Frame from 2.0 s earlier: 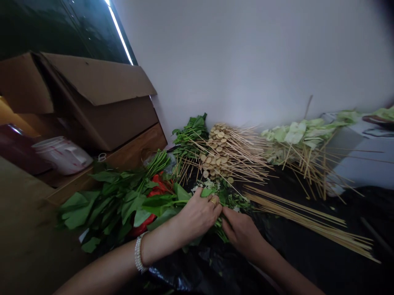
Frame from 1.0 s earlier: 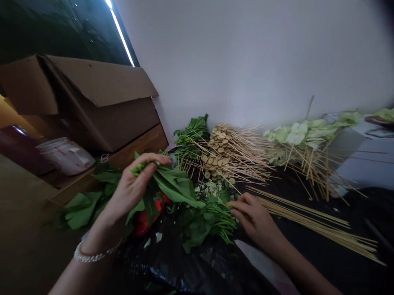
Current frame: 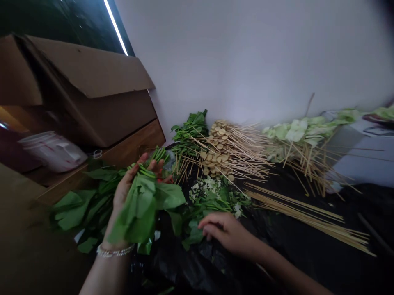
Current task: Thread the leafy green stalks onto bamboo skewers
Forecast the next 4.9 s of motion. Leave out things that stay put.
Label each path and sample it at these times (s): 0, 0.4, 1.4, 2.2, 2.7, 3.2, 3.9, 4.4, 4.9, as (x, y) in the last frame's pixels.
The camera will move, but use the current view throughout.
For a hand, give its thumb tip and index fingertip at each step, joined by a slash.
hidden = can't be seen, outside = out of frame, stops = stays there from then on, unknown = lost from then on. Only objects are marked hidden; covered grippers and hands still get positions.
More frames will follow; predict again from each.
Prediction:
bunch of green leaves: (143, 201) (201, 199) (186, 225) (205, 226) stops
leafy green stalk: hidden hidden hidden hidden (143, 169) (131, 120) (192, 191) (224, 156) (215, 172)
left hand: (143, 165)/(148, 155) (216, 182)/(219, 167) (208, 202)/(205, 180) (157, 152)/(155, 151) (161, 159)/(157, 160) (147, 113)/(148, 105) (216, 200)/(228, 196) (210, 190)/(213, 190) (218, 185)/(214, 189)
right hand: (206, 227)/(198, 232) (208, 269)/(199, 275) (206, 205)/(201, 189) (216, 209)/(209, 207) (215, 208)/(208, 206) (216, 208)/(207, 207) (231, 192)/(223, 182) (227, 188)/(224, 189) (223, 190)/(224, 197)

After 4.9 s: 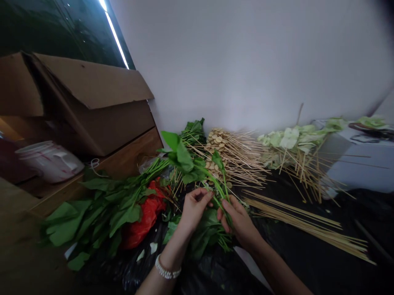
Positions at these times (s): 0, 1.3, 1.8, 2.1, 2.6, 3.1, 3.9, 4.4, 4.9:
leafy green stalk: (212, 180) (219, 178) (228, 173) (227, 177) (228, 177) (225, 174) (201, 183) (204, 190) (207, 190)
left hand: (216, 193)/(212, 198) (196, 194)/(201, 192) (181, 184)/(185, 190) (224, 224)/(225, 221) (222, 228)/(220, 230) (223, 232)/(209, 233) (209, 188)/(204, 197) (192, 190)/(197, 179) (189, 196)/(196, 192)
right hand: (221, 198)/(222, 205) (221, 200)/(225, 201) (222, 199)/(221, 201) (219, 203)/(219, 203) (219, 206)/(220, 203) (221, 208)/(218, 205) (215, 210)/(209, 203) (215, 212)/(212, 220) (218, 209)/(216, 216)

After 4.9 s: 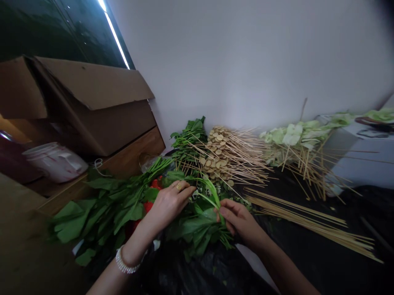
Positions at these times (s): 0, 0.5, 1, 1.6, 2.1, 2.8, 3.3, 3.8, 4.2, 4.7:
leafy green stalk: (208, 188) (207, 188) (207, 189) (201, 190) (196, 195) (202, 195) (205, 202) (206, 191) (208, 182) (208, 183)
handful of loose green leaves: hidden (175, 213) (170, 212) (172, 219) (150, 202) (147, 191) (164, 201) (155, 195) (150, 199) (157, 200)
left hand: (189, 195)/(196, 191) (180, 183)/(184, 188) (211, 214)/(208, 214) (183, 183)/(183, 195) (178, 180)/(183, 177) (159, 163)/(163, 170) (199, 198)/(203, 202) (174, 168)/(176, 172) (175, 174)/(174, 173) (181, 184)/(182, 187)
right hand: (218, 207)/(217, 214) (217, 209)/(213, 213) (212, 214)/(212, 216) (213, 218)/(212, 222) (216, 216)/(210, 217) (218, 208)/(213, 212) (218, 211)/(211, 213) (221, 204)/(217, 207) (228, 198)/(221, 200) (226, 198)/(222, 201)

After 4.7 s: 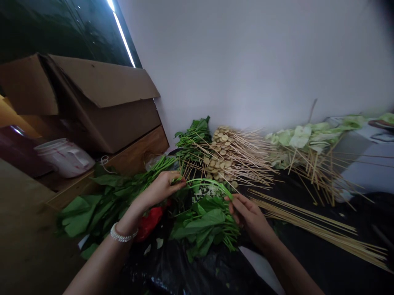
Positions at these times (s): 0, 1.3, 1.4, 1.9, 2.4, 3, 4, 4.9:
leafy green stalk: (212, 183) (214, 197) (213, 197) (216, 189) (216, 188) (215, 187) (223, 204) (223, 209)
handful of loose green leaves: (161, 198) (171, 195) (171, 195) (163, 195) (166, 199) (166, 202) (183, 190) (184, 193)
left hand: (186, 183)/(186, 186) (203, 194)/(205, 195) (203, 197)/(202, 196) (184, 169)/(182, 173) (194, 192)/(195, 196) (193, 192)/(192, 190) (220, 201)/(223, 195) (220, 207)/(215, 207)
right hand: (232, 199)/(227, 202) (226, 202)/(224, 211) (224, 203)/(223, 212) (232, 197)/(227, 206) (234, 196)/(229, 205) (233, 196)/(228, 204) (227, 200)/(223, 211) (223, 203)/(221, 215)

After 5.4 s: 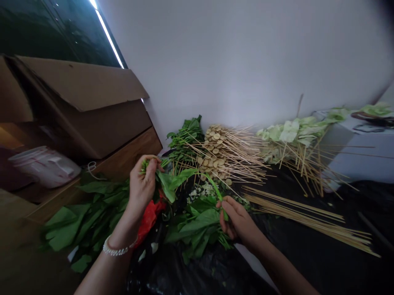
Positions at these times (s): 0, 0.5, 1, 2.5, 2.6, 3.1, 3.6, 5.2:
leafy green stalk: (217, 193) (214, 204) (213, 213) (226, 191) (227, 193) (220, 195) (124, 268) hidden
handful of loose green leaves: (163, 180) (176, 189) (181, 198) (197, 227) stops
left hand: (152, 159)/(158, 163) (207, 201)/(211, 199) (212, 217)/(205, 214) (214, 191)/(220, 189) (215, 191)/(219, 189) (215, 203)/(214, 188) (115, 266)/(124, 261) (124, 113)/(120, 97)
right hand: (219, 200)/(217, 207) (217, 209)/(213, 210) (213, 212)/(217, 228) (226, 198)/(222, 194) (226, 198)/(222, 192) (225, 202)/(220, 188) (205, 225)/(202, 213) (204, 224)/(203, 212)

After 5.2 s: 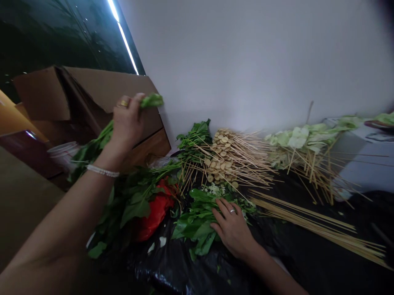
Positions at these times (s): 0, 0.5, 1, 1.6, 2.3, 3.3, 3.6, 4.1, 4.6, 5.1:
long leafy green stalk: (111, 131) (183, 188) (203, 169) (210, 156) (188, 192) (229, 146) (216, 159) (215, 171) (216, 170) (214, 165)
pair of thick leafy stalks: (108, 138) (168, 193) (161, 195) (165, 199) hidden hidden hidden hidden hidden hidden
left hand: (146, 115)/(144, 101) (216, 209)/(229, 199) (170, 192)/(179, 183) (191, 181)/(194, 169) (210, 175)/(207, 175) (208, 181)/(211, 179) (183, 171)/(188, 176) (231, 210)/(235, 200) (231, 208)/(229, 206) (189, 173)/(192, 177)
right hand: (211, 221)/(211, 211) (224, 206)/(219, 193) (242, 190)/(237, 187) (251, 188)/(250, 188) (222, 214)/(220, 205) (245, 187)/(240, 192) (238, 192)/(234, 198) (234, 196)/(232, 205) (233, 196)/(228, 199) (237, 194)/(230, 198)

